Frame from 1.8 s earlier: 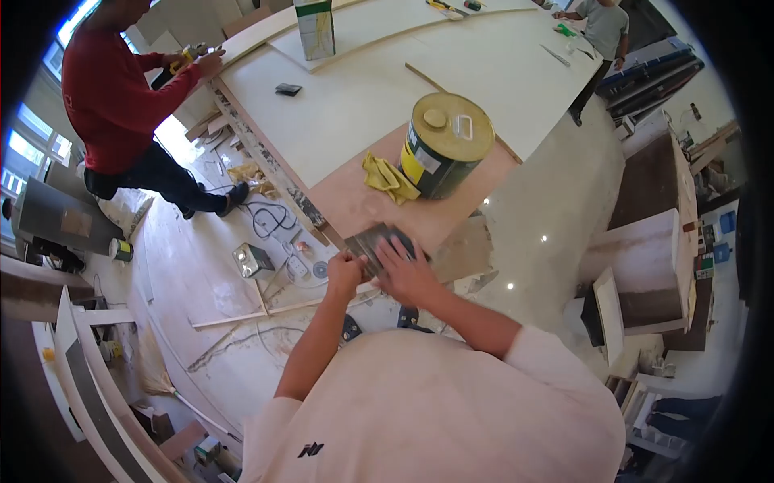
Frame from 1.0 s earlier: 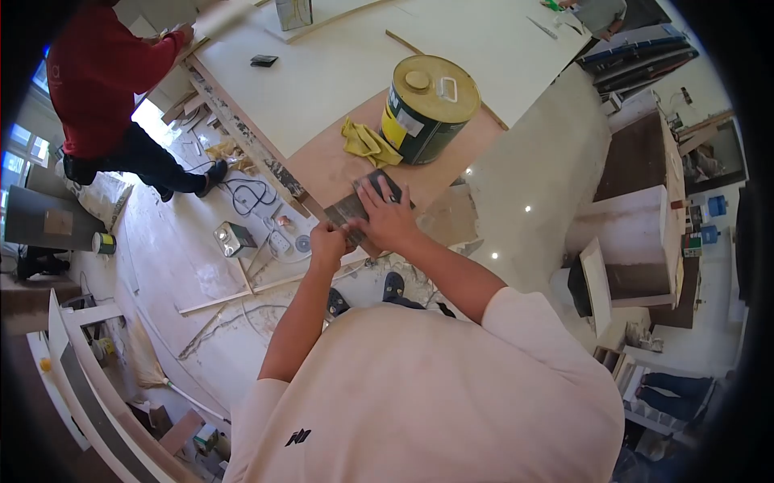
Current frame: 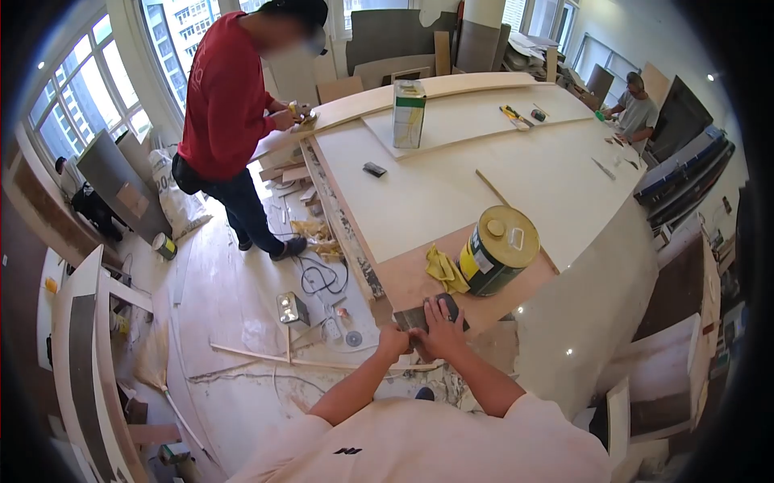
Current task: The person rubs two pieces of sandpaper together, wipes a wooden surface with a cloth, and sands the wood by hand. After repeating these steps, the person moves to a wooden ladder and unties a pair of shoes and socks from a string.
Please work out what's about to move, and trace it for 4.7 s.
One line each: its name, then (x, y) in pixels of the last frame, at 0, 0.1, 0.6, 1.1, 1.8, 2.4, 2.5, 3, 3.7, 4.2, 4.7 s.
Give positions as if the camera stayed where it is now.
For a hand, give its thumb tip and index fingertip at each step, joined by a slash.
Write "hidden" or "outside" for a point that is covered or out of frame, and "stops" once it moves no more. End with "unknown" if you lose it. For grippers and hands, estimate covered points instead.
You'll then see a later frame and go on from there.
black sandpaper block: (450, 310) (450, 325) (442, 308) (453, 319) (445, 310) (438, 331) (437, 326) (437, 328) (439, 331) (442, 325) (444, 309)
right hand: (416, 335)/(432, 309) (417, 351)/(432, 324) (413, 330)/(425, 304) (421, 343)/(434, 317) (418, 336)/(426, 310) (415, 358)/(421, 331) (415, 351)/(421, 326) (415, 350)/(418, 328) (414, 349)/(421, 326) (415, 340)/(425, 318) (424, 330)/(431, 305)

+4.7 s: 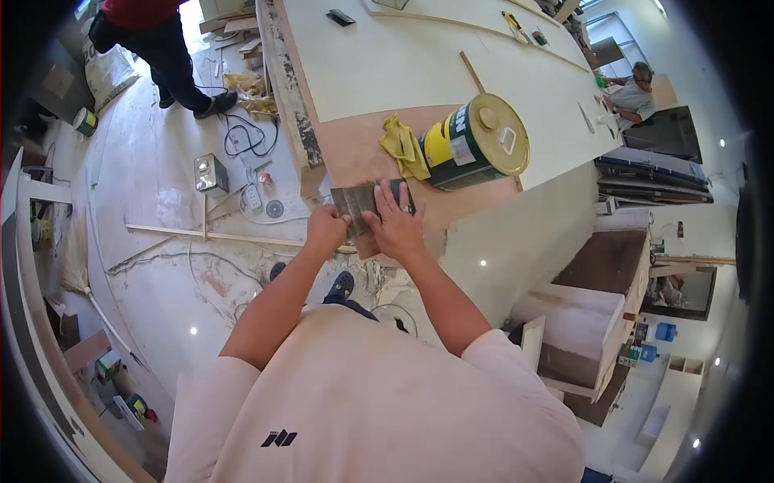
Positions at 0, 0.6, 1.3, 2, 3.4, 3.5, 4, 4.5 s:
grey-brown woodgrain laminate piece: (354, 204) (347, 199) (346, 210) (353, 215) (345, 217) (353, 221) (347, 221) (345, 214)
black sandpaper block: (398, 197) (376, 189) (391, 195) (410, 228) (380, 202) (391, 233) (383, 210) (381, 213)
left hand: (349, 219)/(340, 226) (347, 216)/(342, 224) (339, 220)/(334, 226) (331, 217)/(331, 202) (348, 227)/(344, 235) (349, 220)/(346, 229) stops
right hand: (368, 218)/(381, 188) (348, 218)/(357, 186) (357, 221)/(368, 190) (405, 263)/(413, 230) (346, 238)/(365, 202) (355, 270)/(371, 234) (349, 248)/(364, 214) (350, 256)/(361, 223)

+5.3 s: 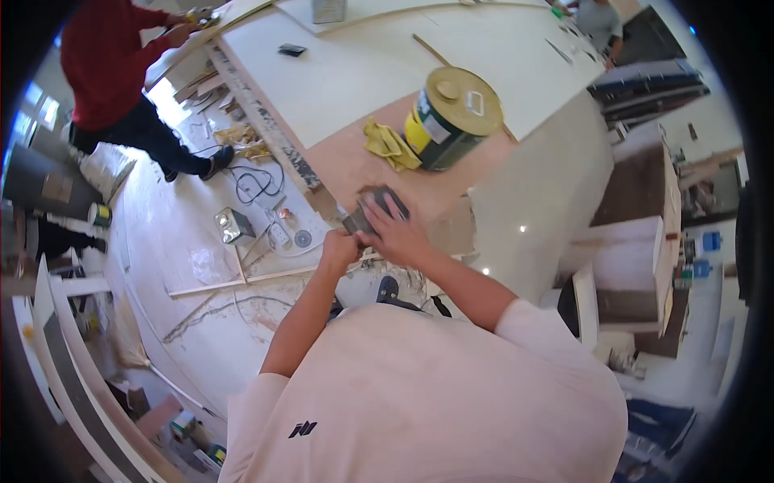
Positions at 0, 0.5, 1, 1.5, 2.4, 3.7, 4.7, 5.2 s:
grey-brown woodgrain laminate piece: (358, 222) (365, 221) (360, 221) (358, 220) (363, 219) (354, 232) (373, 229) (372, 229)
black sandpaper block: (388, 203) (404, 227) (393, 199) (386, 201) (398, 206) (414, 221) (412, 242) (410, 222)
left hand: (362, 231)/(362, 242) (361, 231)/(360, 241) (362, 230)/(360, 242) (361, 235)/(359, 243) (363, 231)/(359, 242) (343, 240)/(340, 249) (366, 237)/(364, 245) (370, 238)/(371, 246)
right hand: (365, 243)/(369, 212) (378, 254)/(382, 224) (371, 240)/(376, 210) (366, 238)/(368, 209) (377, 244)/(382, 218) (404, 262)/(398, 227) (409, 274)/(396, 248) (409, 263)/(399, 231)

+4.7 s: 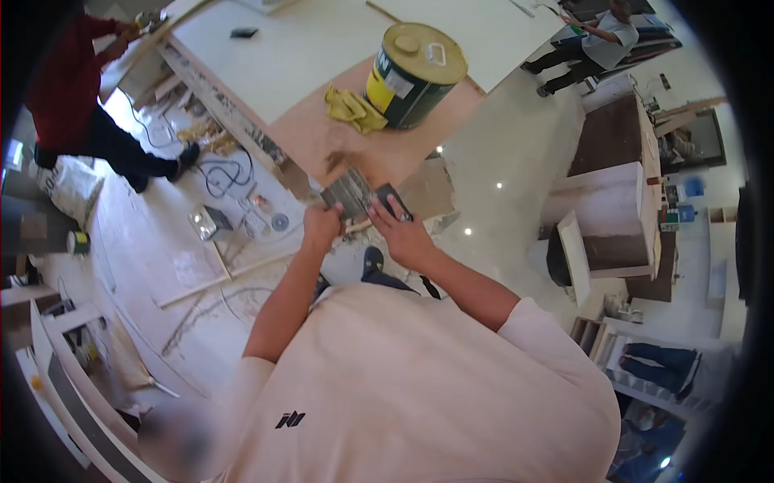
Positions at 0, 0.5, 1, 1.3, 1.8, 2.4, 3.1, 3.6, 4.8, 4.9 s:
black sandpaper block: (389, 203) (384, 182) (377, 180) (363, 173) (374, 186) (360, 177) (373, 173) (388, 161) (371, 185) (361, 176)
left hand: (341, 205)/(340, 213) (345, 205)/(347, 213) (344, 203)/(340, 211) (342, 199)/(338, 210) (339, 197)/(332, 208) (343, 202)/(335, 211) (339, 209)/(337, 221) (342, 203)/(332, 196) (344, 211)/(336, 212) (346, 213)/(338, 215)
right hand: (391, 236)/(374, 211) (389, 224)/(374, 193) (378, 230)/(371, 189) (376, 220)/(366, 184) (379, 222)/(368, 187) (373, 222)/(360, 189) (377, 218)/(367, 179) (404, 189)/(384, 162) (360, 218)/(355, 181) (361, 220)/(357, 181)

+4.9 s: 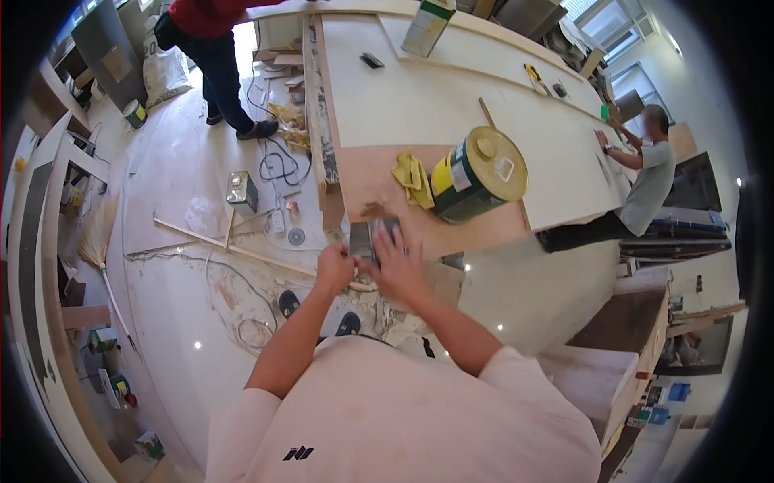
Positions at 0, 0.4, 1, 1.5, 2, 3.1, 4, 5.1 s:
grey-brown woodgrain laminate piece: (362, 243) (368, 243) (357, 245) (358, 246) (355, 242) (366, 243) (368, 244) (329, 243)
black sandpaper block: (386, 235) (393, 258) (378, 236) (392, 227) (392, 219) (437, 258) (398, 280) (416, 254)
left hand: (354, 259)/(347, 256) (354, 244)/(346, 240) (354, 250)/(351, 258) (350, 245)/(347, 251) (355, 248)/(352, 253) (356, 248)/(351, 253) (357, 246)/(350, 247) (317, 240)/(313, 242)
right hand: (363, 270)/(380, 237) (366, 288)/(381, 253) (360, 271)/(369, 239) (365, 258)/(378, 227) (360, 261)/(373, 229) (363, 270)/(392, 248) (342, 272)/(375, 264) (369, 281)/(388, 248)

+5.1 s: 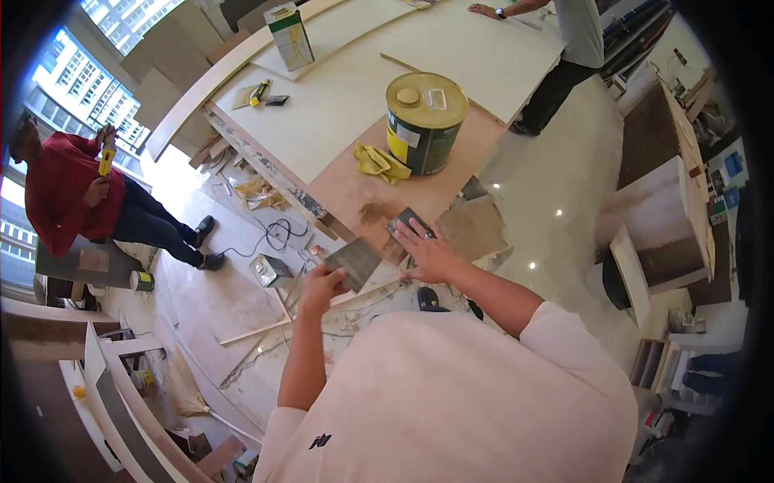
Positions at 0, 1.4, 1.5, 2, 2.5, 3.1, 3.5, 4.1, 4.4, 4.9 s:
grey-brown woodgrain laminate piece: (353, 263) (286, 334) (286, 327) (283, 334) (286, 331) (280, 330) (278, 293) (276, 252) (308, 245) (359, 237)
black sandpaper block: (411, 228) (415, 208) stops
yellow cloth: (380, 164) (350, 213) (319, 268) (355, 239) (361, 252) (404, 208) (367, 193) (309, 246) (354, 226) (374, 223)
left hand: (342, 268)/(341, 272) (280, 348)/(281, 344) (279, 340)/(281, 336) (277, 345)/(277, 340) (279, 343)/(280, 339) (274, 344)/(275, 338) (271, 310)/(272, 298) (275, 265)/(275, 259) (302, 257)/(303, 251) (354, 241)/(358, 243)
right hand: (404, 268)/(399, 233) (361, 227)/(356, 227) (346, 258)/(341, 257) (375, 247)/(367, 241) (382, 260)/(375, 255) (402, 229)/(397, 222) (379, 206)/(373, 198) (311, 237)/(301, 220) (363, 222)/(346, 205) (379, 227)/(379, 203)

